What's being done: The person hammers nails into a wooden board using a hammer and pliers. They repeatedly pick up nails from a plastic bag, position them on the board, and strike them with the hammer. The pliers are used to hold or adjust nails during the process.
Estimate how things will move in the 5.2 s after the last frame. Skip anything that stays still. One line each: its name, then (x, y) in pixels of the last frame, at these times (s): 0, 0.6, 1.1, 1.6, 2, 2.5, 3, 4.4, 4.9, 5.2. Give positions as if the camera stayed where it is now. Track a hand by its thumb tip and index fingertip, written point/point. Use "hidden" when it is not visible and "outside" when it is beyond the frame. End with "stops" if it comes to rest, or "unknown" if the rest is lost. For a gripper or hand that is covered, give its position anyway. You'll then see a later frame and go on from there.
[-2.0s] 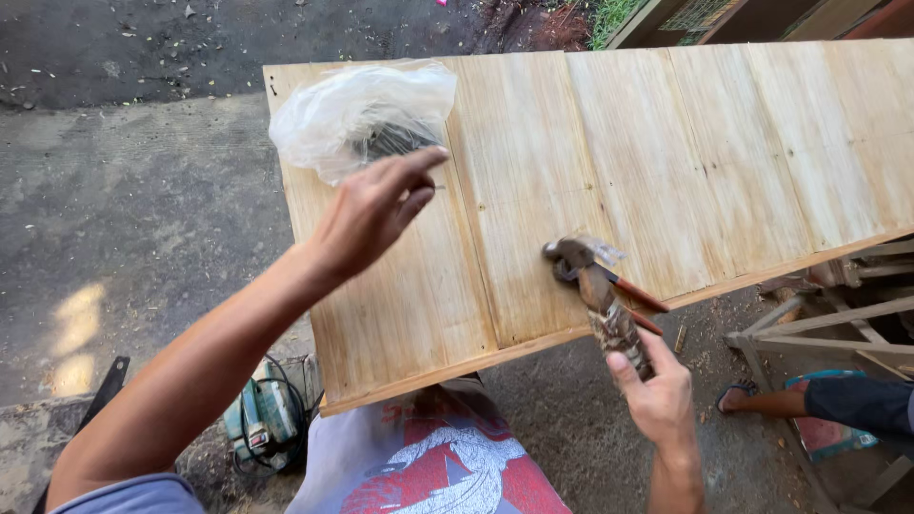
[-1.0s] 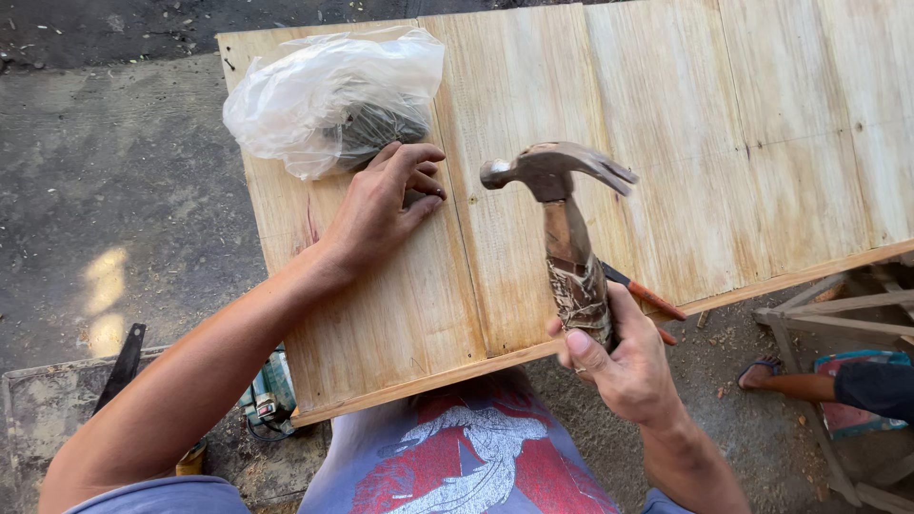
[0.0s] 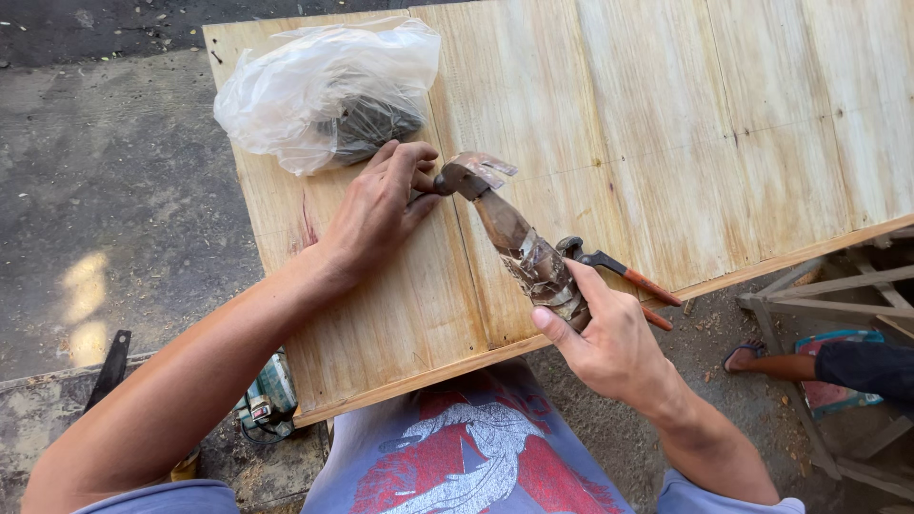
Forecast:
claw hammer with wrapped wooden handle: (520, 243) (515, 253) (530, 245) (525, 249) (528, 241) (521, 246) (536, 254) (538, 212) (522, 210) (534, 169)
left hand: (433, 197)/(430, 157) (433, 196)/(425, 151) (434, 193)/(423, 133) (435, 193)/(422, 140) (435, 194)/(427, 141) (413, 162)/(419, 144) (418, 164)/(418, 148) (418, 199)/(439, 184) (415, 207)/(439, 191) (419, 201)/(413, 157)
right hand: (540, 313)/(561, 260) (539, 316)/(561, 264) (542, 314)/(565, 265) (539, 315)/(560, 265) (538, 310)/(560, 260) (540, 311)/(560, 262) (548, 321)/(574, 270) (551, 278)/(565, 245) (557, 263)/(571, 245) (574, 218)/(591, 217)

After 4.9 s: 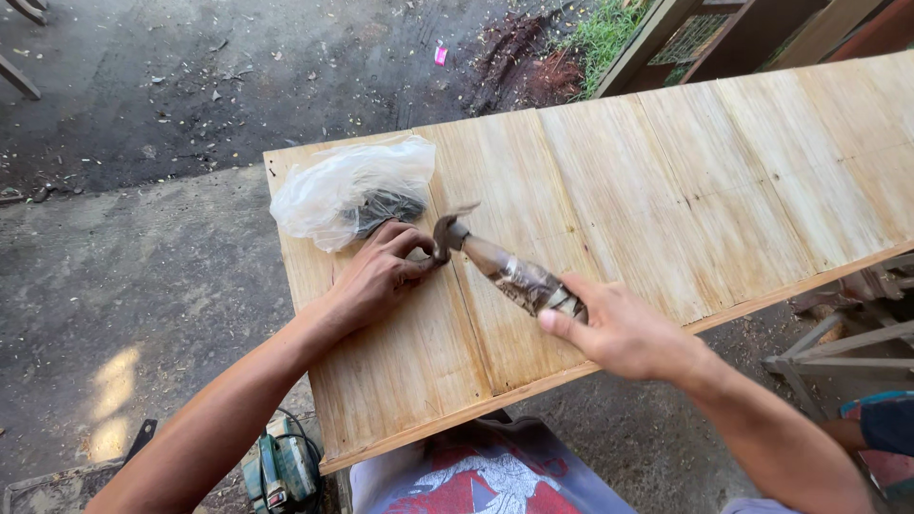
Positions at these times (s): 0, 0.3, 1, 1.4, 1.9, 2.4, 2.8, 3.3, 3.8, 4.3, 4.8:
claw hammer with wrapped wooden handle: (511, 274) (517, 240) (518, 292) (529, 285) (554, 312) (534, 260) (546, 271) (526, 281) (543, 268) (515, 208) (535, 244)
left hand: (423, 280)/(443, 265) (427, 275)/(421, 240) (408, 252)/(417, 230) (413, 249)/(419, 228) (440, 304)/(421, 228) (442, 304)/(420, 227) (443, 311)/(414, 226) stops
right hand: (543, 315)/(556, 302) (552, 276)/(570, 277) (538, 344)/(552, 311) (540, 345)/(557, 309) (593, 306)/(602, 274) (568, 253)/(566, 231) (565, 334)/(575, 304) (550, 332)/(573, 307) (556, 330)/(575, 311) (550, 248)/(584, 268) (549, 306)/(578, 284)

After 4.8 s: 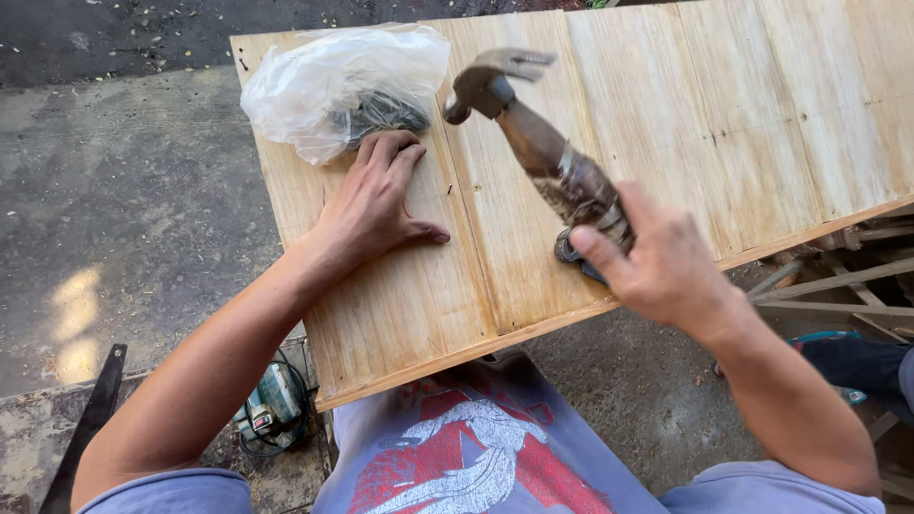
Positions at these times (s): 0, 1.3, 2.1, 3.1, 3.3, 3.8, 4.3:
claw hammer with wrapped wooden handle: (558, 168) (525, 227) (566, 206) (579, 209) (688, 142) (662, 143) (656, 143)
clear plastic bag of nails: (346, 91) (346, 91) (346, 91) (346, 91) (357, 76) (362, 117) (362, 102)
left hand: (445, 242)/(414, 143) (446, 241)/(415, 143) (444, 241)/(414, 144) (421, 175)/(387, 94) (370, 141)/(358, 118) (394, 188)/(401, 156) (339, 100)/(336, 99)
right hand: (570, 239)/(599, 216) (557, 275)/(583, 257) (559, 274)/(583, 258) (596, 260)/(620, 236) (668, 198)/(718, 184) (647, 186)/(695, 171) (645, 188)/(693, 173)

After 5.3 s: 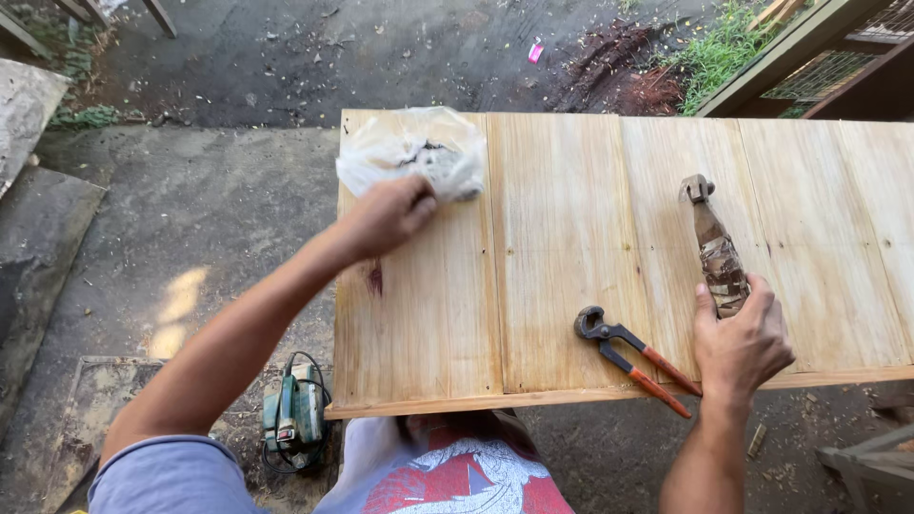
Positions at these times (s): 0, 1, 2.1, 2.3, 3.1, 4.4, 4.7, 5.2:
claw hammer with wrapped wooden handle: (715, 248) (503, 318) (549, 302) (543, 304) (551, 293) (538, 294) (508, 309) (429, 297)
small dark nail: hidden (334, 252) (335, 245) (342, 248) (354, 267) (350, 250) stops
left hand: (437, 215)/(431, 212) (329, 249)/(327, 222) (339, 254)/(341, 246) (346, 253)/(344, 241) (355, 269)/(346, 252) (356, 260)/(346, 207) (353, 259)/(340, 201) (354, 258)/(333, 201)
right hand: (700, 290)/(753, 287) (515, 367)/(545, 324) (543, 361)/(549, 335) (542, 363)/(549, 332) (559, 349)/(555, 333) (534, 361)/(546, 332) (494, 381)/(503, 354) (436, 362)/(461, 317)

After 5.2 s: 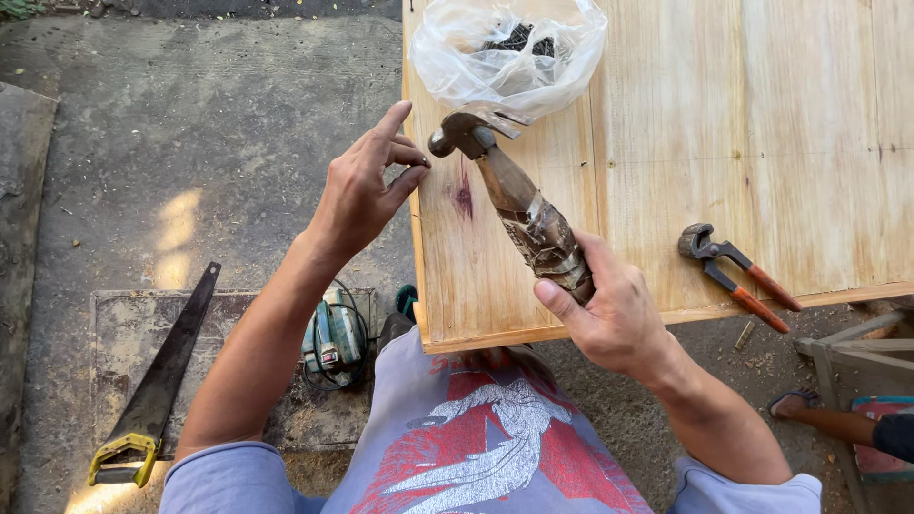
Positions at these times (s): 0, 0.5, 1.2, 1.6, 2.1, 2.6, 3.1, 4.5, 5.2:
claw hammer with wrapped wooden handle: (526, 214) (534, 213) (516, 223) (537, 217) (514, 230) (600, 193) (584, 228) (611, 220) (604, 195)
left hand: (424, 171)/(404, 98) (424, 175)/(404, 102) (430, 178)/(413, 113) (432, 179)/(412, 114) (429, 180)/(412, 117) (458, 229)/(425, 160) (460, 237)/(426, 167) (436, 231)/(407, 162) (434, 228)/(406, 158)
right hand: (542, 286)/(562, 235) (548, 287)/(571, 234) (544, 293)/(567, 237) (549, 291)/(574, 235) (542, 297)/(568, 243) (597, 271)/(601, 246) (565, 294)/(590, 267) (562, 292)/(595, 247) (618, 288)/(627, 262)

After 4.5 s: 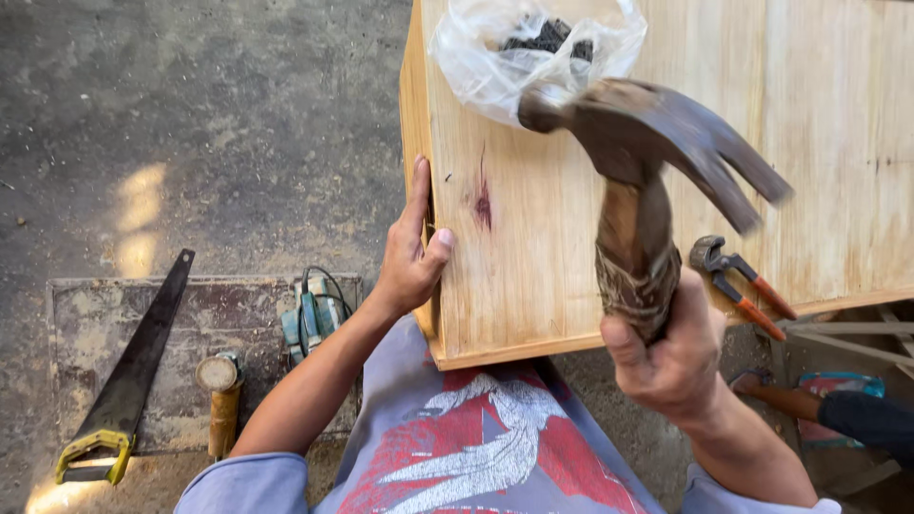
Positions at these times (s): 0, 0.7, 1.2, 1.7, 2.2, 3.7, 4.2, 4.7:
claw hammer with wrapped wooden handle: (637, 236) (632, 211) (533, 77) (559, 155) (605, 209) (853, 167) (824, 200) (841, 203)
orange-handled pincer pliers: (738, 281) (738, 281) (738, 281) (738, 281) (738, 281) (738, 281) (721, 271) (735, 190)
left hand: (446, 234)/(416, 159) (446, 232)/(414, 155) (453, 229)/(408, 155) (452, 230)/(410, 155) (449, 230)/(408, 157) (477, 249)/(444, 188) (699, 253)/(710, 227) (701, 212)/(672, 192)
right hand: (583, 307)/(617, 261) (645, 309)/(648, 277) (592, 148)/(631, 156) (615, 232)/(645, 223) (589, 291)/(622, 243) (789, 244)/(849, 226) (853, 244)/(885, 234) (799, 172)/(780, 111)

